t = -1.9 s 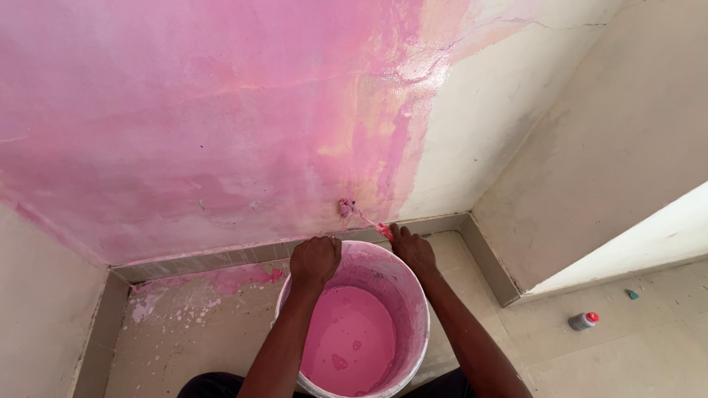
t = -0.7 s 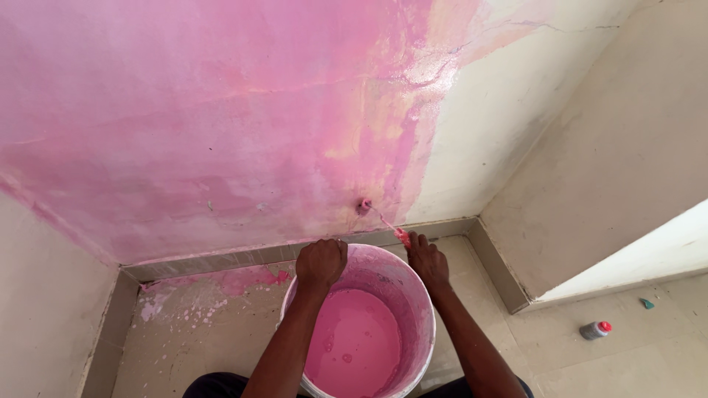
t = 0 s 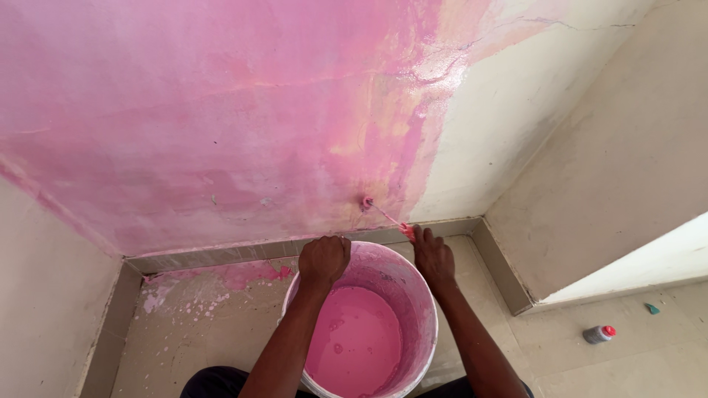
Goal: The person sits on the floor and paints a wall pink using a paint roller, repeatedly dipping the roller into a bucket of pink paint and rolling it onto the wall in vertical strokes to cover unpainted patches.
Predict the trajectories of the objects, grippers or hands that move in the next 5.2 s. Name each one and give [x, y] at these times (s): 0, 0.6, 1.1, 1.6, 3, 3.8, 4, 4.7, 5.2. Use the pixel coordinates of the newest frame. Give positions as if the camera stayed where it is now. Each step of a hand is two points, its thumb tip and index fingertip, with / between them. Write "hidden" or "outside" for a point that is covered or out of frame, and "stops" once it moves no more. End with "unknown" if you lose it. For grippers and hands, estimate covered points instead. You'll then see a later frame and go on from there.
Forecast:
small paint roller with red handle: [388, 218] [422, 207] [449, 103] [461, 103] [487, 93] [495, 50] [475, 91] [501, 38] outside
right hand: [411, 243]/[416, 228] [427, 239]/[439, 230] [437, 141]/[434, 151] [451, 135]/[452, 153] [478, 131]/[481, 144] [480, 93]/[480, 117] [464, 130]/[464, 146] outside outside

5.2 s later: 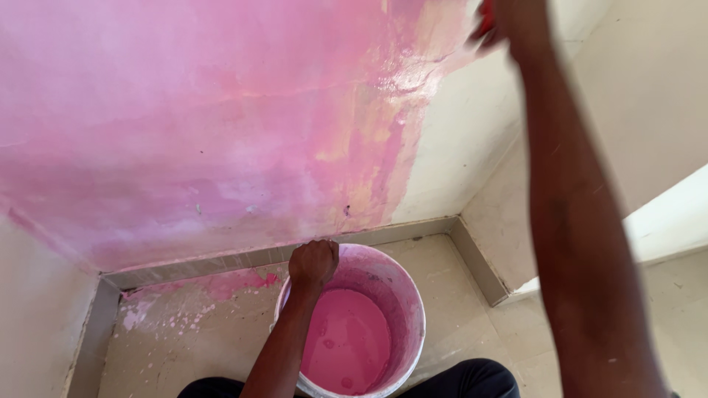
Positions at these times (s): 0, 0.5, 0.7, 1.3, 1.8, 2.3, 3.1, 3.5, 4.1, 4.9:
small paint roller with red handle: [486, 13] [397, 173] [404, 124] [377, 155] [384, 85] [385, 172] [388, 132] [390, 198] [336, 338] [335, 342]
right hand: outside [390, 200]/[398, 208] [393, 158]/[400, 164] [373, 183]/[383, 197] [378, 133]/[394, 146] [385, 201]/[398, 213] [386, 176]/[398, 188] [394, 227]/[407, 231] [360, 342]/[353, 326] [343, 340]/[347, 332]

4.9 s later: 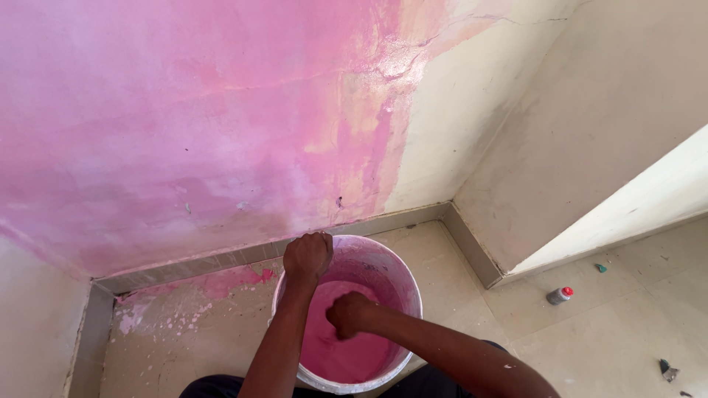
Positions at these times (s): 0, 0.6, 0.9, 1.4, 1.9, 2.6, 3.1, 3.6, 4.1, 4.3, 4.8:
small paint roller with red handle: [335, 333] [345, 324] [355, 299] [386, 292] [386, 288] [390, 279] stops
right hand: [343, 331]/[346, 322] [352, 330]/[353, 317] [368, 310]/[369, 297] [415, 319]/[408, 293] [415, 311]/[408, 290] [419, 308]/[413, 285] [419, 310]/[414, 287] [421, 307]/[415, 283] [421, 305]/[415, 283] stops

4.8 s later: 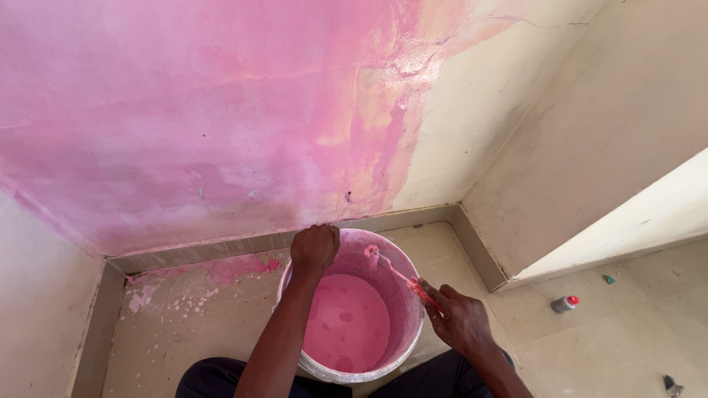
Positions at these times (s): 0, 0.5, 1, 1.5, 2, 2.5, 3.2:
small paint roller with red handle: [397, 273] [395, 276] [392, 268] [375, 267] [401, 201] [386, 142] [366, 167]
right hand: [425, 301]/[420, 278] [423, 298]/[417, 279] [410, 285]/[406, 267] [396, 282]/[389, 268] [418, 233]/[411, 238] [391, 175]/[389, 168] [370, 200]/[367, 208]

